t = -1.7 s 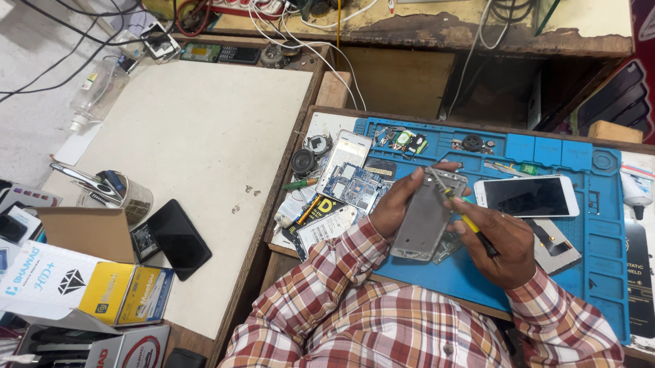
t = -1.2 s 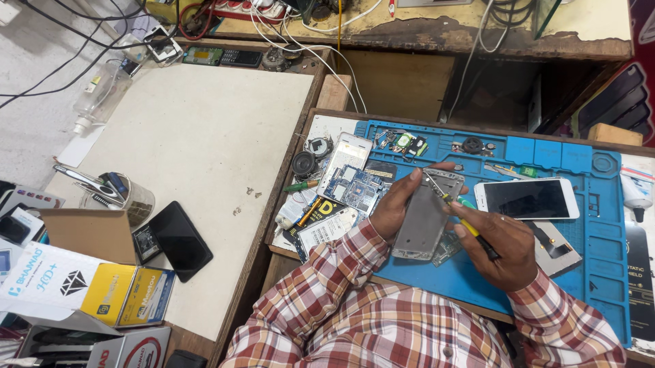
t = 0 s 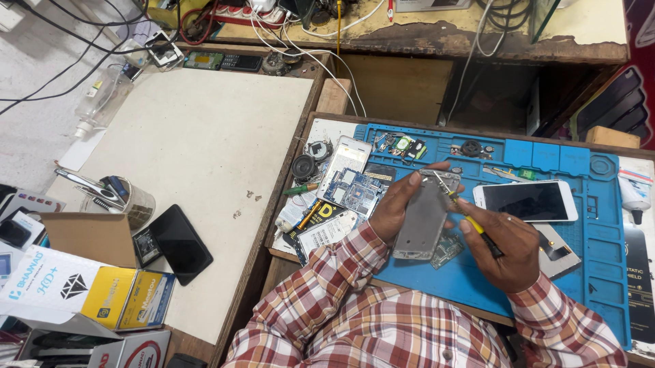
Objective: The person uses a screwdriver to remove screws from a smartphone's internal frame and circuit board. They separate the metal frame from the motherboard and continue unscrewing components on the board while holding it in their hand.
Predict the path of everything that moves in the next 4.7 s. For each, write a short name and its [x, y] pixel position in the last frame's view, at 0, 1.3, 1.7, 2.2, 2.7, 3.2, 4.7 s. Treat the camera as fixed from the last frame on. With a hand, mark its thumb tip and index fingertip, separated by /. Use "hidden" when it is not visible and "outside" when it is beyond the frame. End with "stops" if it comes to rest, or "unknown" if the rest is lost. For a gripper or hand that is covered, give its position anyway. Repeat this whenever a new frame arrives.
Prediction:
grey metal phone frame: [424, 216] [408, 193] [414, 197] [419, 206] [423, 216] [418, 205] [403, 192]
yellow and black screwdriver: [471, 220] [460, 239] [452, 253] [437, 253] [470, 213] [481, 210] [433, 244]
left hand: [414, 171]/[448, 165] [387, 158]/[411, 141] [395, 162]/[423, 147] [401, 165]/[437, 158] [413, 171]/[453, 172] [397, 164]/[435, 155] [370, 161]/[396, 137]
right hand: [464, 225]/[463, 201] [453, 242]/[446, 234] [447, 255]/[437, 246] [438, 259]/[420, 251] [474, 223]/[462, 201] [475, 211]/[473, 189] [431, 253]/[417, 231]

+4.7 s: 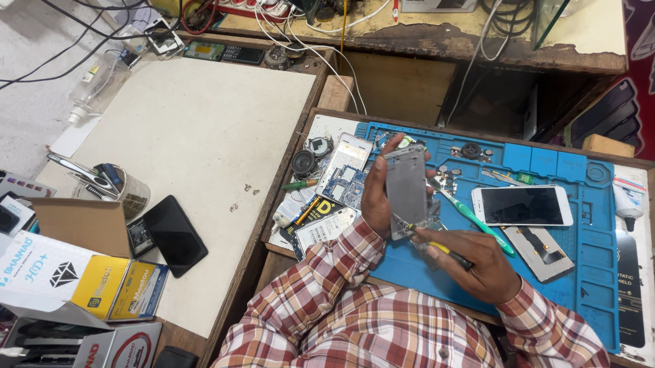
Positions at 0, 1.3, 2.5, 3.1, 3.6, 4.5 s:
grey metal phone frame: [407, 191] [398, 185] [396, 181] [398, 182] [420, 201] [423, 205]
yellow and black screwdriver: [435, 244] [467, 236] [459, 225] [454, 228] [468, 215] [477, 214]
left hand: [376, 159]/[403, 136] [361, 155]/[396, 138] [352, 152]/[384, 131] [356, 153]/[387, 132] [392, 158]/[431, 151] [396, 158]/[439, 153]
right hand: [433, 253]/[420, 231] [459, 243]/[450, 224] [452, 231]/[450, 211] [446, 233]/[443, 216] [460, 219]/[461, 197] [467, 215]/[470, 193]

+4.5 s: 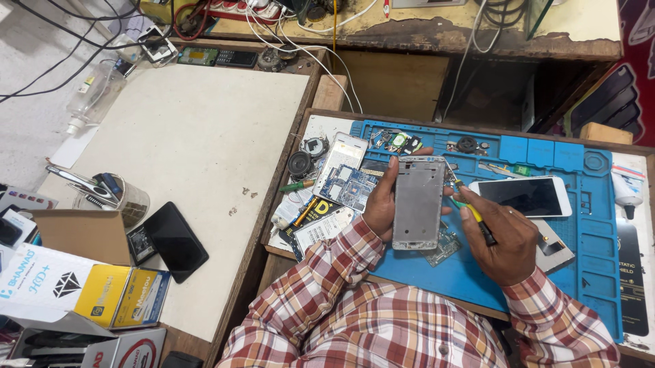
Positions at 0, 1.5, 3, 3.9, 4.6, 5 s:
grey metal phone frame: [419, 202] [423, 218] [396, 186] [424, 207] stops
yellow and black screwdriver: [472, 210] [463, 224] [460, 239] [470, 214] [470, 215] [482, 214]
left hand: [390, 157]/[432, 150] [412, 178]/[451, 170] [359, 155]/[388, 135] [395, 161]/[437, 153] [399, 166]/[441, 160] [398, 166]/[438, 158]
right hand: [462, 211]/[464, 189] [463, 231]/[454, 208] [453, 243]/[447, 231] [463, 212]/[464, 193] [465, 215]/[463, 196] [473, 212]/[472, 193]

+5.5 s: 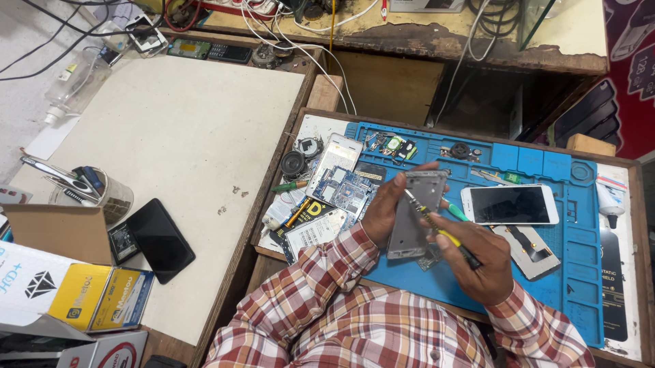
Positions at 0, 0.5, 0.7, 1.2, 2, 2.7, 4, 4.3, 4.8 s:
grey metal phone frame: [413, 215] [397, 193] [398, 193] [392, 190] [392, 191] [387, 189] [418, 222] [417, 223] [409, 207]
yellow and black screwdriver: [444, 234] [432, 250] [438, 248] [452, 242] [443, 248] [463, 234] [447, 223] [447, 225] [432, 243]
left hand: [396, 174]/[435, 166] [368, 162]/[402, 147] [369, 162]/[401, 148] [357, 156]/[402, 150] [356, 159]/[397, 145] [349, 157]/[391, 147] [407, 171]/[448, 172] [406, 174]/[448, 175] [383, 162]/[424, 155]
right hand: [441, 238]/[434, 214] [434, 256]/[415, 246] [438, 253]/[420, 247] [447, 246]/[429, 237] [438, 256]/[420, 247] [457, 238]/[446, 227] [444, 229]/[440, 209] [442, 232]/[441, 212] [435, 250]/[421, 233]

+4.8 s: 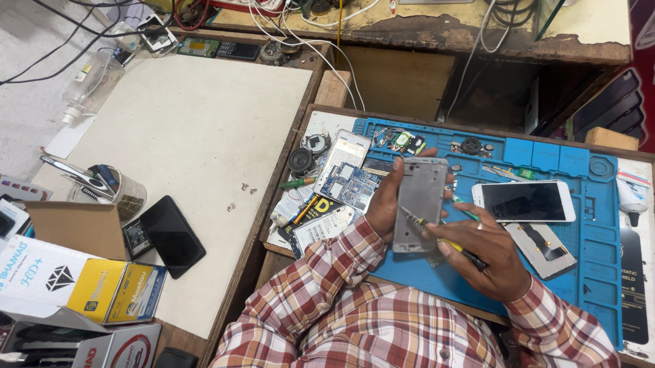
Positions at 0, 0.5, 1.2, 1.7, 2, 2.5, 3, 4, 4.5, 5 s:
grey metal phone frame: [420, 203] [411, 195] [401, 186] [403, 188] [418, 200] [424, 207] [425, 219] stops
yellow and black screwdriver: [443, 240] [451, 250] [467, 238] [460, 228] [463, 215] [472, 211] [454, 223] [459, 221] stops
left hand: [393, 158]/[436, 151] [380, 156]/[418, 144] [366, 152]/[397, 135] [367, 152]/[400, 138] [389, 155]/[427, 150] [401, 158]/[442, 158] [416, 170]/[454, 172] [410, 166]/[450, 171] [411, 167]/[451, 173] [411, 166]/[450, 167]
right hand: [446, 248]/[432, 230] [451, 258]/[433, 247] [457, 243]/[454, 231] [452, 232]/[447, 219] [457, 220]/[454, 201] [465, 216]/[464, 195] [448, 232]/[447, 209] [454, 229]/[450, 206] stops

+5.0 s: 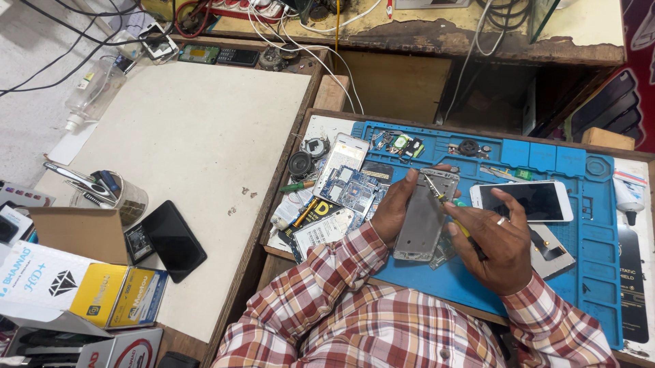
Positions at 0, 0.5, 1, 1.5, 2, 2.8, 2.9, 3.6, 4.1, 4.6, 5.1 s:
grey metal phone frame: [423, 216] [422, 213] [424, 216] [425, 219] [423, 211] [413, 200] [415, 201] [423, 210] [421, 198] [403, 175] [376, 161]
yellow and black screwdriver: [457, 222] [458, 223] [459, 221] [457, 224] [479, 216] [462, 248] [456, 255] [450, 245] [529, 192] [510, 184] [446, 216]
left hand: [409, 168]/[447, 169] [406, 167]/[444, 167] [406, 166]/[449, 169] [410, 171]/[451, 174] [406, 169]/[438, 161] [393, 164]/[422, 151] [395, 165]/[426, 153] [402, 164]/[446, 165] [394, 157]/[433, 155] [401, 170]/[401, 136] [350, 138]/[357, 125]
right hand: [451, 229]/[448, 208] [453, 230]/[449, 211] [452, 228]/[451, 208] [448, 233]/[448, 210] [471, 216]/[466, 202] [454, 253]/[446, 247] [444, 259]/[440, 250] [444, 246]/[425, 243] [521, 197]/[516, 178] [504, 199]/[496, 187] [423, 261]/[439, 223]

